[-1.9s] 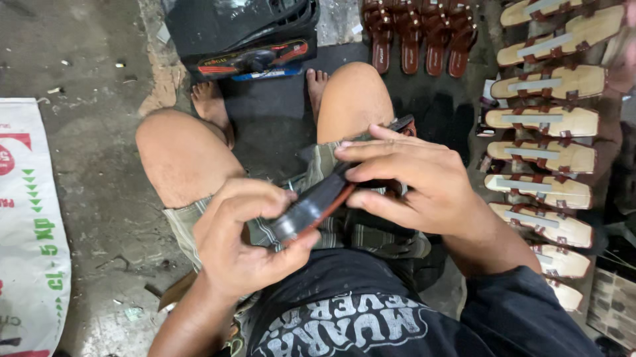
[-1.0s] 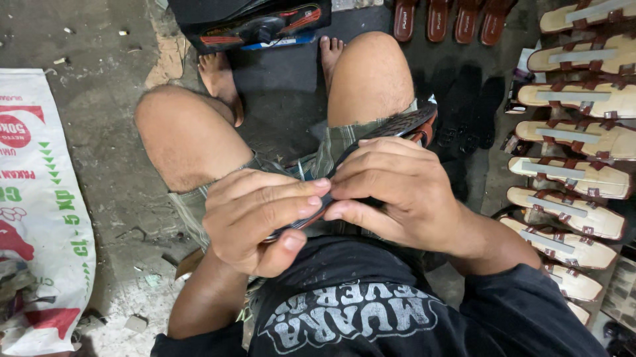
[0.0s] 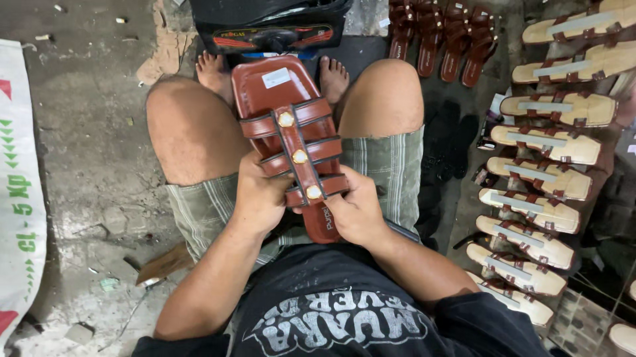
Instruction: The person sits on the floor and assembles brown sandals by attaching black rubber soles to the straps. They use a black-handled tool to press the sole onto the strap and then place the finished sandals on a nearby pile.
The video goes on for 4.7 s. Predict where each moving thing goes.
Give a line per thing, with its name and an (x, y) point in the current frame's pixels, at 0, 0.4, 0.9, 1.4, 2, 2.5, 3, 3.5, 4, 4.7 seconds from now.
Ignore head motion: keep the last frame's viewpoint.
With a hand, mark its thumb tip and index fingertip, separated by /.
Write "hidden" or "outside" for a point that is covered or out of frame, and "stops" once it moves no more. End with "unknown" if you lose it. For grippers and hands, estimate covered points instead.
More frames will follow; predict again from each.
brown strappy sandal with black sole: (295, 149) (304, 154) (297, 181) (295, 192) (292, 206) (279, 204) (275, 208) (272, 205) (276, 206) (276, 210)
black-handled hammer tool: (402, 232) (402, 232) (402, 232) (402, 232) (402, 232) (370, 218) (388, 251) (350, 260) (348, 241) (350, 217)
left hand: (299, 175)/(300, 150) (280, 190)/(284, 143) (287, 168)/(295, 145) (292, 174)/(282, 136) (279, 167)/(282, 141) (286, 223)/(261, 134) (288, 273)/(266, 158) (297, 268)/(267, 158) (292, 264)/(274, 165) (288, 235)/(280, 167)
right hand: (318, 187)/(308, 176) (317, 199)/(313, 180) (313, 217)/(307, 201) (319, 224)/(312, 209) (323, 230)/(322, 221) (370, 241)/(347, 207) (356, 262)/(352, 238) (320, 269)/(315, 260) (316, 262)/(314, 254) (321, 238)/(317, 230)

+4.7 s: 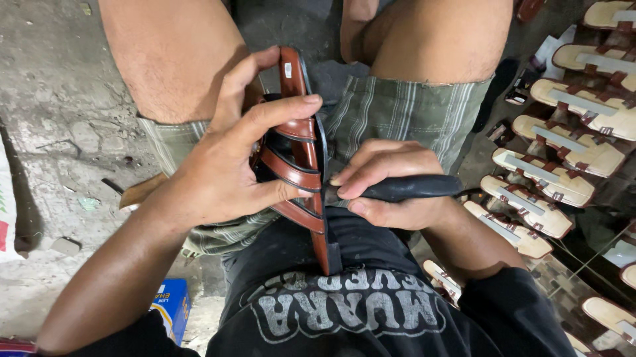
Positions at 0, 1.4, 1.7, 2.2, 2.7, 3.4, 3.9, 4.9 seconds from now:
brown strappy sandal with black sole: (301, 164) (309, 174) (324, 174) (341, 138) (357, 159) (373, 167) (373, 180) (343, 201)
black-handled hammer tool: (399, 188) (435, 213) (461, 213) (475, 189) (487, 208) (523, 242) (563, 239) (449, 230)
left hand: (310, 194)/(316, 106) (321, 213)/(299, 89) (344, 216)/(318, 99) (351, 199)/(350, 60) (367, 208)/(373, 115) (386, 200)/(399, 127) (395, 201)/(404, 152) (350, 230)/(380, 184)
right hand: (351, 203)/(348, 193) (372, 221)/(373, 207) (378, 228)/(383, 218) (398, 183)/(399, 173) (399, 209)/(404, 197) (418, 215)/(427, 210) (438, 222)/(440, 212) (385, 237)/(386, 228)

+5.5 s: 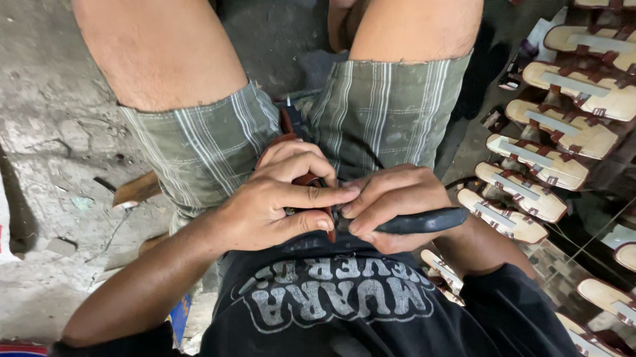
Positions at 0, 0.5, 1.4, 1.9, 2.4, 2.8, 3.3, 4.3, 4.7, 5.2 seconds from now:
brown strappy sandal with black sole: (308, 183) (310, 201) (312, 199) (313, 175) (311, 171) (317, 168) (307, 151) (316, 147) stops
black-handled hammer tool: (409, 222) (406, 224) (406, 229) (406, 222) (399, 220) (417, 213) (398, 239) (409, 201) (416, 195) (411, 209)
left hand: (328, 234)/(349, 201) (326, 249)/(346, 187) (329, 251)/(344, 183) (331, 256)/(342, 151) (327, 250)/(346, 166) (341, 224)/(353, 156) (317, 180)/(289, 53) (327, 219)/(343, 120) (338, 223)/(357, 121) (337, 229)/(347, 104)
right hand: (357, 229)/(362, 224) (361, 246)/(359, 236) (358, 250)/(358, 242) (361, 245)/(357, 235) (360, 245)/(355, 235) (373, 259)/(368, 194) (341, 249)/(361, 207) (365, 216)/(364, 206) (365, 217)/(365, 206) (367, 230)/(368, 222)

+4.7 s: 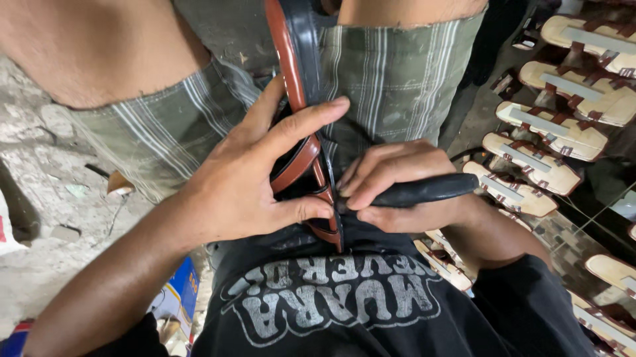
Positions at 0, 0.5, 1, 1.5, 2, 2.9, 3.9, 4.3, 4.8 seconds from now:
brown strappy sandal with black sole: (306, 139) (301, 141) (298, 146) (314, 150) (302, 150) (304, 163) (306, 158) (312, 154) (311, 152)
black-handled hammer tool: (415, 191) (410, 207) (411, 194) (411, 186) (403, 173) (404, 141) (425, 170) (414, 175) (418, 197)
left hand: (327, 226)/(342, 110) (326, 232)/(328, 91) (294, 182)/(266, 49) (323, 214)/(313, 100) (309, 182)/(290, 64) (296, 164)/(276, 59) (316, 189)/(295, 28) (321, 195)/(288, 23) (327, 183)/(274, 5)
right hand: (358, 217)/(357, 206) (360, 231)/(361, 224) (369, 223)/(365, 210) (354, 219)/(354, 207) (352, 198)/(351, 187) (346, 174)/(340, 160) (378, 202)/(374, 191) (369, 205)/(364, 191) (371, 211)/(369, 196)

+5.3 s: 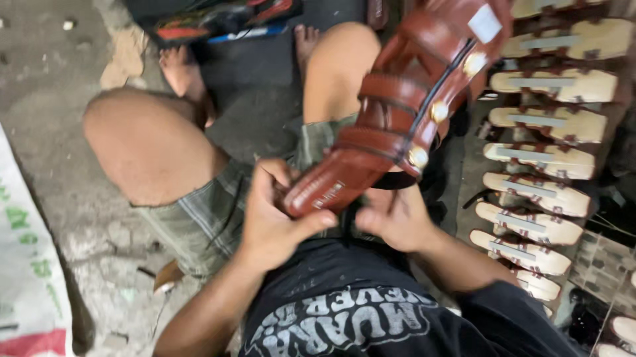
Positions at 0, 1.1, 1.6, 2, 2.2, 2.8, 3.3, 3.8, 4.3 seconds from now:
brown strappy sandal with black sole: (407, 104) (297, 178) (416, 21) (350, 10) outside outside outside stops
black-handled hammer tool: (396, 180) (376, 200) stops
left hand: (331, 216)/(289, 181) (289, 165)/(296, 139) (369, 33)/outside (397, 49)/(394, 37) (396, 33)/(393, 27) (402, 22)/(401, 17) (371, 23)/outside (214, 38)/outside outside
right hand: (359, 217)/(356, 148) (318, 212)/(318, 203) (426, 116)/(414, 99) (362, 40)/(357, 42) (346, 42)/(356, 46) (338, 26)/(366, 3) outside outside outside

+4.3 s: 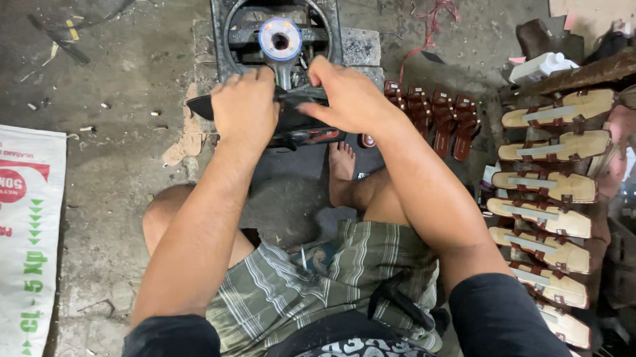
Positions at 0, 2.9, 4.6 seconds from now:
black rubber sole: (273, 107) (398, 195) (398, 195)
left hand: (273, 107)/(264, 85) (418, 151)/(422, 129) (358, 132)/(330, 98)
right hand: (306, 109)/(316, 78) outside (273, 20)/(280, 7)

